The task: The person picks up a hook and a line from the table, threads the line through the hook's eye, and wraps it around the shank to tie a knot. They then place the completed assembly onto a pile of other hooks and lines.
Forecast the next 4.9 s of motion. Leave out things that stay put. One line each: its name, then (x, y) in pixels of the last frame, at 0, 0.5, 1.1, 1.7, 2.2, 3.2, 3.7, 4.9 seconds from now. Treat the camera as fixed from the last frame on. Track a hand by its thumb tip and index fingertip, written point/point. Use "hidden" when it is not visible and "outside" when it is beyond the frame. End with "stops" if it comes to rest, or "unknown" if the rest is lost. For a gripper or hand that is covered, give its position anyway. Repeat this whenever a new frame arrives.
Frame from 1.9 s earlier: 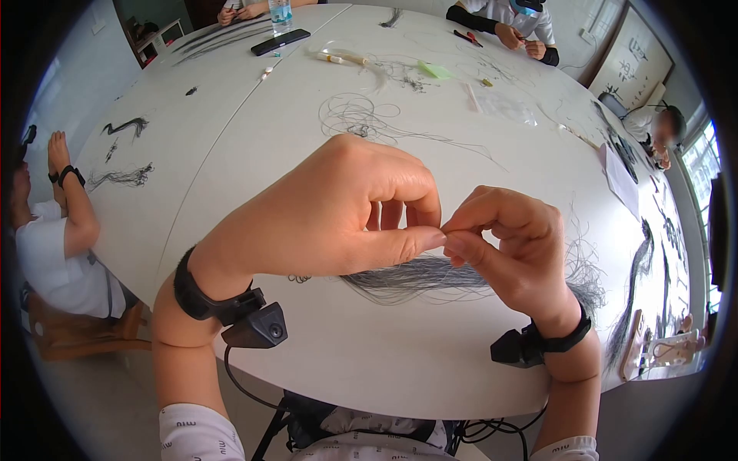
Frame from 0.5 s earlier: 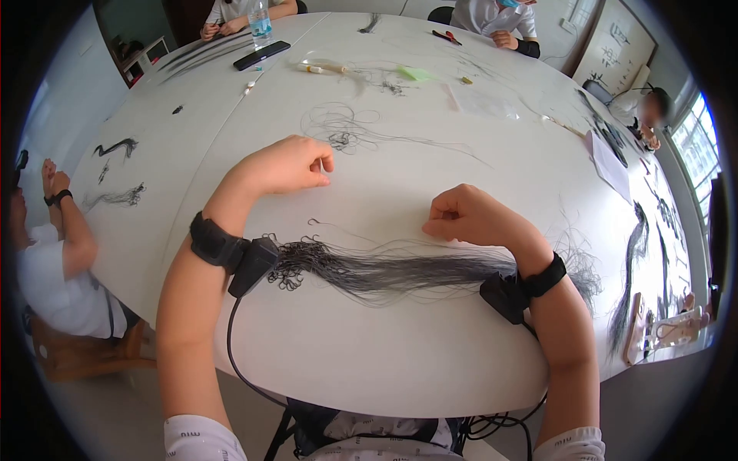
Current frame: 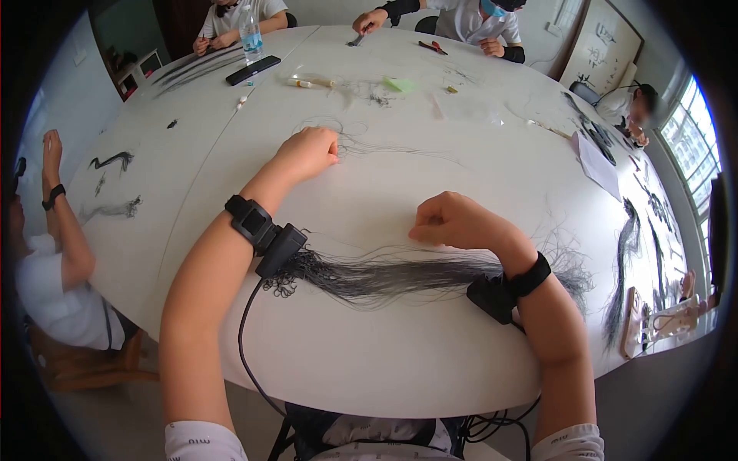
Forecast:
fishing hook with thin line: hidden (324, 141) (340, 159) (353, 161) (386, 159) (382, 154) (283, 125) (411, 269)
left hand: (334, 158)/(330, 153) (316, 136)/(311, 135) (328, 162)/(332, 152) (339, 166)/(343, 167) (379, 149)/(379, 156) (361, 145)/(363, 148) (275, 127)/(280, 128) (402, 273)/(413, 259)
right hand: (414, 233)/(428, 235) (412, 235)/(426, 235) (395, 202)/(386, 173) (370, 168)/(374, 168) (395, 157)/(400, 162) (609, 155)/(602, 165) (555, 168)/(552, 179) (416, 284)/(414, 274)

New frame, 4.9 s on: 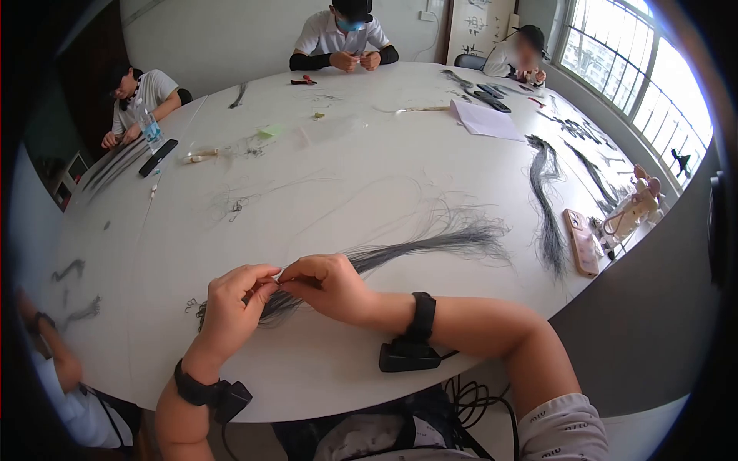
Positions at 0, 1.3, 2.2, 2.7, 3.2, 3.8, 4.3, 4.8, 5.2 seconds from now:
fishing hook with thin line: (279, 278) (285, 257) (285, 273) (285, 269) (286, 271) (280, 273) (280, 268) stops
left hand: (272, 283)/(275, 270) (279, 260)/(285, 269) (275, 276)/(281, 283) (277, 275)/(285, 276) (282, 279)/(282, 280) (275, 284)/(271, 281) (270, 276)/(270, 271) (279, 280)/(274, 277) (273, 277)/(267, 275)
right hand: (288, 289)/(285, 282) (291, 261)/(289, 258) (291, 270)/(292, 272) (293, 273)/(292, 271) (294, 270)/(293, 271) (289, 272)/(291, 276) (294, 270)/(293, 270) (292, 267)/(293, 270) (296, 265)/(299, 267)

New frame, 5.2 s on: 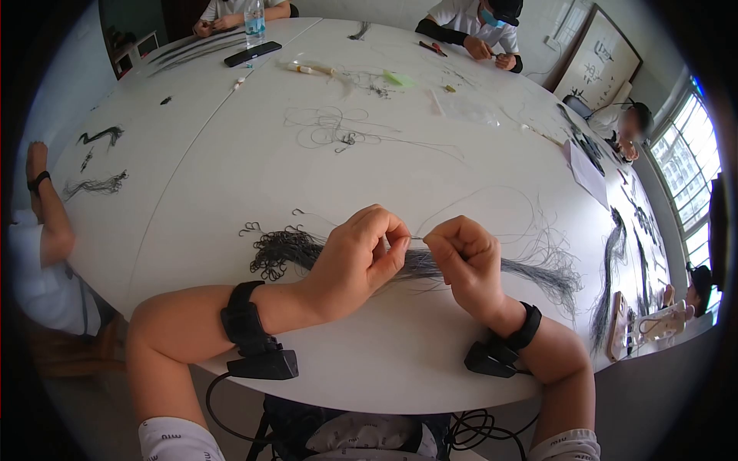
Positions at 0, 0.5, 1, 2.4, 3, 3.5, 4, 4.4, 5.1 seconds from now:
fishing hook with thin line: (416, 239) (413, 243) (414, 246) (414, 241) (413, 244) (414, 248) (421, 246) (414, 250) (316, 213)
left hand: (404, 247)/(398, 242) (406, 255)/(400, 248) (407, 260)/(399, 252) (399, 246)/(395, 245) (398, 246)/(398, 243) (400, 246)/(400, 243) (408, 255)/(414, 246) (403, 249)/(412, 240) (306, 215)/(307, 210)
right hand: (430, 243)/(431, 246) (425, 253)/(426, 242) (422, 254)/(423, 249) (441, 245)/(447, 244) (442, 261)/(446, 249) (425, 273)/(428, 252) (431, 252)/(426, 252) (422, 257)/(418, 255) (564, 150)/(558, 140)

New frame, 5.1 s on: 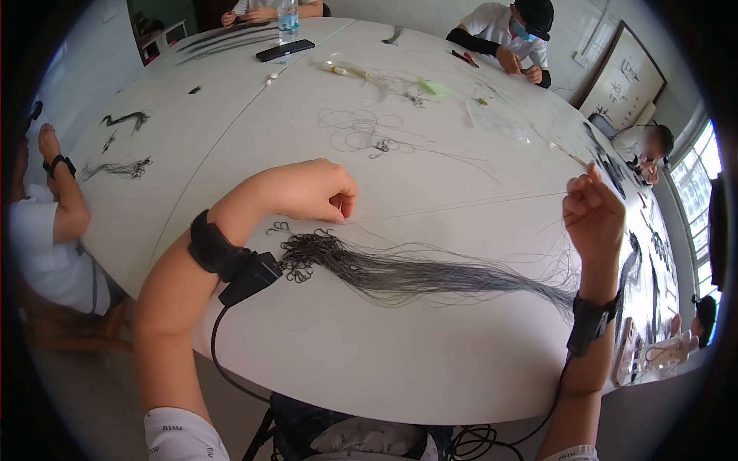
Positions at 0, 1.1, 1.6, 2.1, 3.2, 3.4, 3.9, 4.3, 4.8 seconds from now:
fishing hook with thin line: (349, 219) (325, 210) hidden hidden hidden hidden hidden hidden hidden
fishing hook with thin line: hidden hidden hidden hidden (334, 172) (334, 168) (342, 162) stops
left hand: (338, 220)/(338, 215) (328, 211)/(322, 209) (306, 276)/(334, 237) (300, 243)/(324, 226) (327, 179)/(332, 167) (321, 172)/(324, 163) (336, 172)/(330, 168) (331, 155)/(329, 153) (335, 163)/(331, 159)
right hand: (594, 176)/(589, 166) (550, 221)/(563, 224) (457, 321)/(440, 254) (452, 272)/(445, 264) (434, 246)/(435, 245) stops

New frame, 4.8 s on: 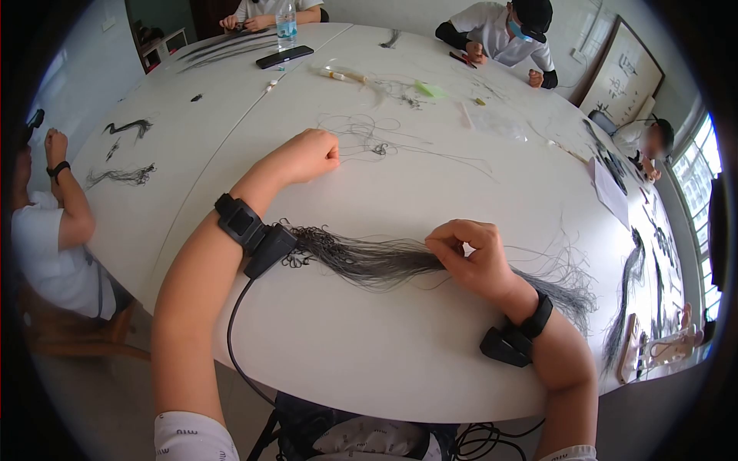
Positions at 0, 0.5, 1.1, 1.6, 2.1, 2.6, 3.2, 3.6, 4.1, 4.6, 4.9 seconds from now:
fishing hook with thin line: (338, 161) (342, 164) (388, 195) (323, 160) (312, 165) (377, 188) (423, 231) (430, 243) (431, 233) (430, 247) (433, 249)
left hand: (334, 167)/(330, 162) (328, 162)/(329, 158) (371, 195)/(382, 196) (306, 163)/(314, 161) (298, 165)/(302, 165) (356, 190)/(364, 189) (409, 240)/(421, 228) (416, 249)/(431, 227) (420, 244)/(427, 228) (419, 253)/(428, 240) (419, 256)/(429, 244)
right hand: (434, 244)/(434, 243) (440, 239)/(438, 232) (442, 236)/(440, 238) (558, 160)/(552, 183) (523, 190)/(529, 209) (520, 192)/(526, 191) (437, 248)/(425, 229) (442, 244)/(438, 248) (444, 243)/(439, 233) (436, 256)/(439, 248) (438, 260)/(441, 252)

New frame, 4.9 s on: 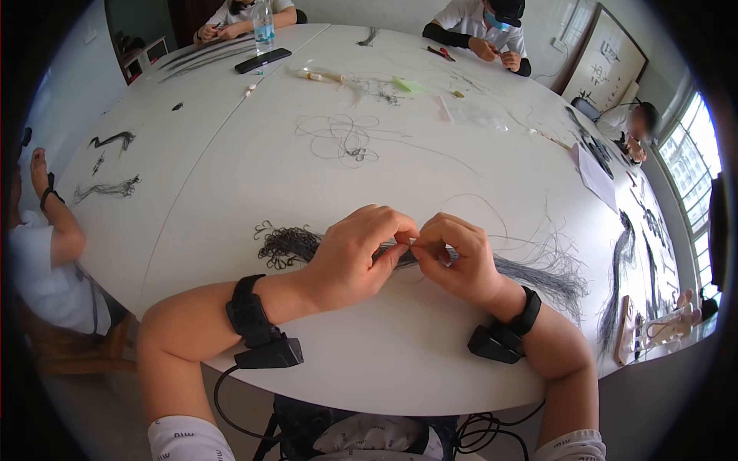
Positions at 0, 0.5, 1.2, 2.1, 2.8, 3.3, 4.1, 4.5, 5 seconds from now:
fishing hook with thin line: (413, 242) (410, 243) (415, 247) (413, 240) (412, 234) (404, 220) (409, 230) stops
left hand: (400, 249)/(408, 237) (399, 248)/(407, 238) (397, 252)/(410, 246) (402, 246)/(403, 239) (400, 235)/(399, 235) (394, 225)/(395, 224) (400, 235)/(395, 235) (402, 239)/(402, 240) (402, 236)/(405, 230)
right hand: (419, 252)/(421, 244) (419, 248)/(419, 242) (420, 252)/(420, 245) (420, 244)/(423, 240) (432, 234)/(428, 238) (447, 223)/(443, 221) (423, 245)/(425, 227) (421, 243)/(420, 238) (419, 241)/(417, 245)

